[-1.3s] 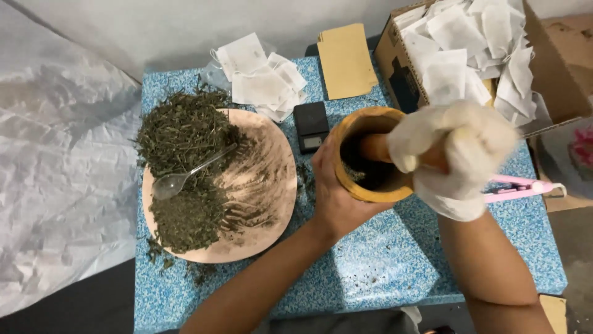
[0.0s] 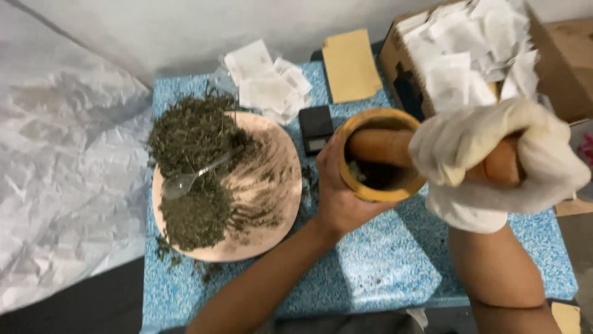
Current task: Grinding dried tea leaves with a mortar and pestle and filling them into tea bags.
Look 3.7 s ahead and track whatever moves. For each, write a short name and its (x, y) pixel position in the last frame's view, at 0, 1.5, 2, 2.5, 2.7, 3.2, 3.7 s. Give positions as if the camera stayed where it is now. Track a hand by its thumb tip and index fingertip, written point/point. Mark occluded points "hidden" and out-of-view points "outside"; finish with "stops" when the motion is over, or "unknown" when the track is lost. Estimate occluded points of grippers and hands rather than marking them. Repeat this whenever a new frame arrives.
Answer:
yellow wooden mortar: (381, 155) (376, 152) (381, 152) (382, 151) (378, 149) (376, 176) (377, 205)
brown wooden pestle: (435, 155) (403, 148) (421, 152) (440, 150) (422, 149) (411, 176) (426, 191)
left hand: (405, 193)/(337, 138) (402, 193)/(335, 133) (401, 192)/(336, 133) (401, 191)/(338, 133) (402, 190)/(338, 135) (412, 209)/(351, 145) (423, 269)/(365, 185)
right hand: (467, 165)/(454, 157) (446, 124)/(423, 150) (510, 153)/(418, 155) (504, 157)/(501, 131) (429, 135)/(420, 142) (438, 152)/(443, 179) (445, 180)/(445, 202)

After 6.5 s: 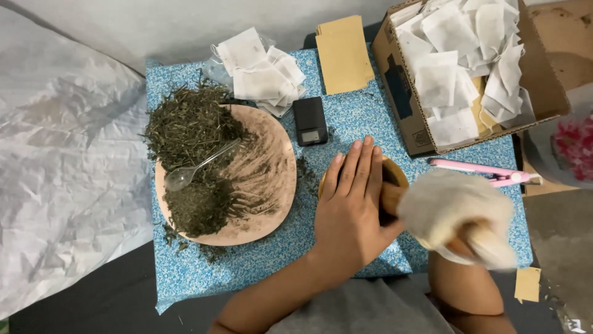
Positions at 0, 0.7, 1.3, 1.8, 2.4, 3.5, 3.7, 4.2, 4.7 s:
brown wooden pestle: (431, 218) (417, 211) (424, 222) (419, 227) (420, 232) (418, 219) (454, 236) (449, 232) (410, 200)
left hand: (417, 210)/(378, 149) (418, 214)/(378, 148) (417, 216)/(379, 151) (396, 207)/(382, 151) (404, 212)/(379, 156) (404, 200)/(374, 146) (418, 201)/(374, 145) (407, 204)/(373, 146) (388, 236)/(339, 175)
right hand: (453, 232)/(429, 237) (453, 205)/(445, 201) (458, 246)/(428, 254) (459, 248)/(437, 275) (429, 249)/(415, 266) (478, 254)/(452, 242) (481, 254)/(452, 273) (491, 256)/(465, 265) (425, 236)/(442, 222)

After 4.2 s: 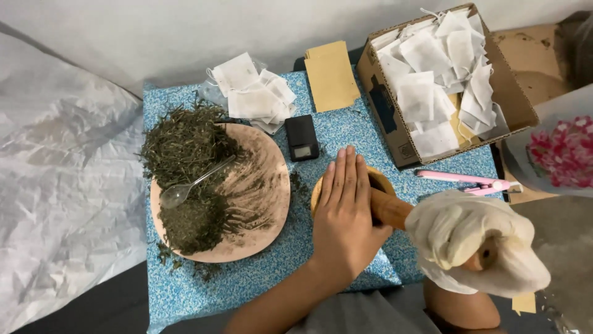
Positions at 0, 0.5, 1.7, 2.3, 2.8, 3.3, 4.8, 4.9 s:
yellow wooden mortar: (354, 201) (354, 201) (330, 186) (224, 168) (227, 157) (239, 153) (377, 156) (376, 154)
brown wooden pestle: (431, 227) (399, 202) (422, 220) (398, 195) (392, 201) (395, 204) (421, 160) (419, 146)
left hand: (396, 210)/(361, 156) (380, 241)/(330, 182) (343, 211)/(317, 172) (239, 169)/(260, 151) (247, 167)/(274, 151) (259, 183)/(292, 155) (396, 197)/(347, 127) (399, 191)/(348, 130)
right hand: (468, 245)/(448, 257) (412, 237)/(426, 221) (411, 247)/(417, 216) (400, 214)/(401, 195) (387, 216)/(393, 201) (387, 217)/(396, 202) (413, 157)/(416, 150) (418, 140)/(418, 138)

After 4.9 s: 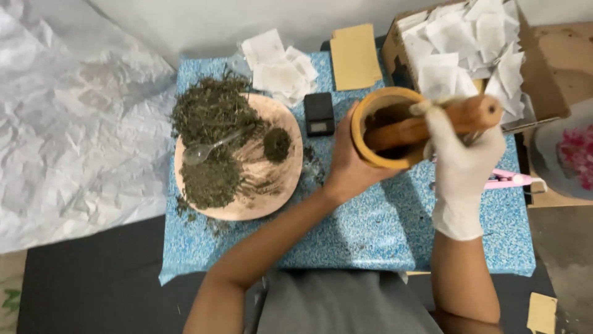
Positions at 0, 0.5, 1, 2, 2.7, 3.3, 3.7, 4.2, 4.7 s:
clear plastic spoon: (213, 147) (213, 147) (213, 147) (213, 147) (213, 147) (213, 147) (213, 147) (199, 154) (242, 121)
white drawstring tea bag: (263, 47) (263, 47) (263, 47) (259, 31) (250, 122) (331, 184) (259, 204) (204, 215) (230, 156)
white drawstring tea bag: (273, 78) (273, 78) (273, 78) (270, 66) (337, 185) (329, 185) (324, 185) stops
left hand: (407, 166)/(363, 102) (386, 175)/(347, 114) (254, 26)/(252, 11) (259, 33)/(258, 33) (251, 118)/(250, 113) (299, 208)/(311, 192) (264, 216)/(265, 215) (223, 199)/(212, 206) (250, 147)/(246, 145)
right hand: (427, 108)/(429, 108) (437, 123)/(463, 97) (304, 173)/(300, 155) (242, 88)/(278, 93) (350, 207)/(343, 185) (335, 184)/(329, 185) (277, 173)/(283, 192) (228, 135)/(229, 133) (275, 121)/(271, 106)

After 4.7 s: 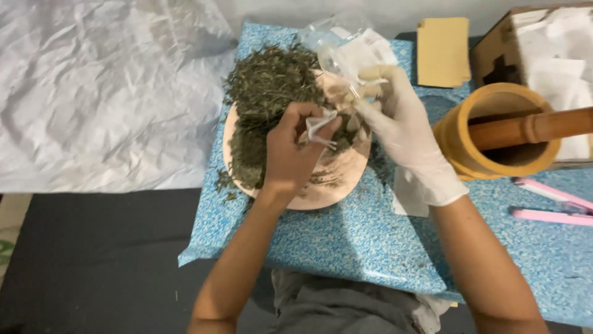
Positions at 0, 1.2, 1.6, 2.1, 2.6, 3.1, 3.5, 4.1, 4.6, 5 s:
clear plastic spoon: (350, 85) (460, 65) (445, 78) (430, 101) (426, 106) (439, 50) (357, 93) (349, 87) (356, 107) (353, 101)
white drawstring tea bag: (320, 127) (355, 151) (357, 153) (354, 156) (357, 151) (330, 135) (320, 127) (333, 138) (335, 133) (316, 117)
left hand: (335, 124)/(324, 122) (373, 153)/(373, 135) (376, 154)/(374, 138) (375, 158)/(375, 144) (379, 149)/(376, 139) (357, 128)/(346, 128) (326, 128)/(326, 118) (328, 145)/(335, 129) (329, 139)/(336, 126) (324, 116)/(320, 112)
right hand: (360, 101)/(361, 82) (416, 124)/(435, 124) (402, 129)/(416, 130) (386, 144)/(398, 159) (385, 141)/(404, 168) (407, 113)/(463, 76) (378, 107)/(377, 94) (374, 86)/(377, 87) (372, 117)/(364, 107) (371, 111)/(367, 102)

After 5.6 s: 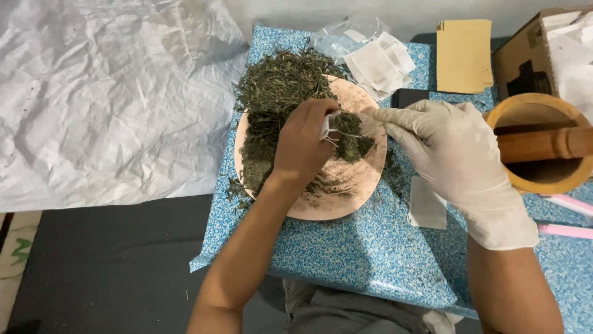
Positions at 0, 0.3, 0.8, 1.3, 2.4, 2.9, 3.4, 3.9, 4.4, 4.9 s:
clear plastic spoon: (369, 121) (370, 133) (361, 137) (358, 134) (368, 127) (374, 110) (364, 135) (387, 152) (395, 151) (381, 165)
white drawstring tea bag: (328, 126) (331, 129) (344, 147) (339, 139) (348, 140) (350, 136) (352, 144) (317, 143) (327, 129) (325, 124)
left hand: (330, 124)/(336, 110) (326, 135)/(338, 112) (363, 139)/(357, 126) (353, 131)/(352, 109) (370, 141)/(359, 129) (377, 134)/(364, 135) (375, 142)/(367, 136) (332, 115)/(348, 112) (322, 111)/(350, 99) (341, 110)/(357, 96)
right hand: (388, 128)/(376, 109) (381, 133)/(369, 119) (370, 128)/(374, 125) (376, 137)/(366, 117) (391, 95)/(436, 126) (466, 95)/(478, 89) (418, 161)/(398, 127) (388, 167)/(402, 132) (405, 166)/(426, 126) (390, 174)/(399, 130)

